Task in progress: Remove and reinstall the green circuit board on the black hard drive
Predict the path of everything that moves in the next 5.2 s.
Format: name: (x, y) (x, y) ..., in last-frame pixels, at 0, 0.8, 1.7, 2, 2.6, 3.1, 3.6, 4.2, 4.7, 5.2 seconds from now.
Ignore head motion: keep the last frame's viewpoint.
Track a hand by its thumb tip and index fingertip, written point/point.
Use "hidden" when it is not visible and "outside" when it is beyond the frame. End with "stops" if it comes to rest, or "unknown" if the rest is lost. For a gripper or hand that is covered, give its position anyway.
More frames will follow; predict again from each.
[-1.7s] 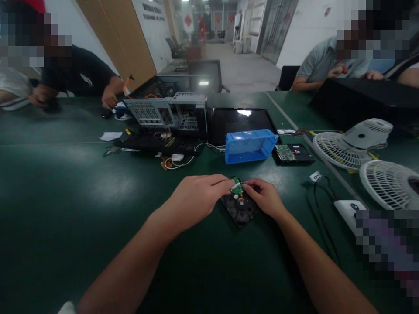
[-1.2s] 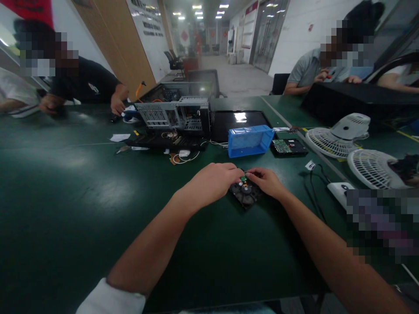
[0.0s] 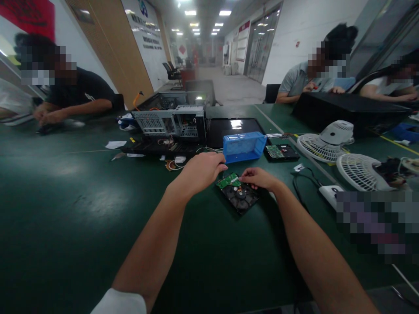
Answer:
left hand: (227, 166)/(226, 165) (215, 163)/(221, 163) (222, 167)/(225, 161) (221, 166)/(227, 160) (222, 160)/(223, 157) (219, 163)/(221, 160) (223, 159)/(224, 157) (226, 160)/(224, 160) (222, 157)/(225, 158) (221, 159)/(225, 160)
right hand: (238, 179)/(242, 180) (239, 178)/(240, 180) (240, 178)/(239, 178) (240, 178)/(239, 173) stops

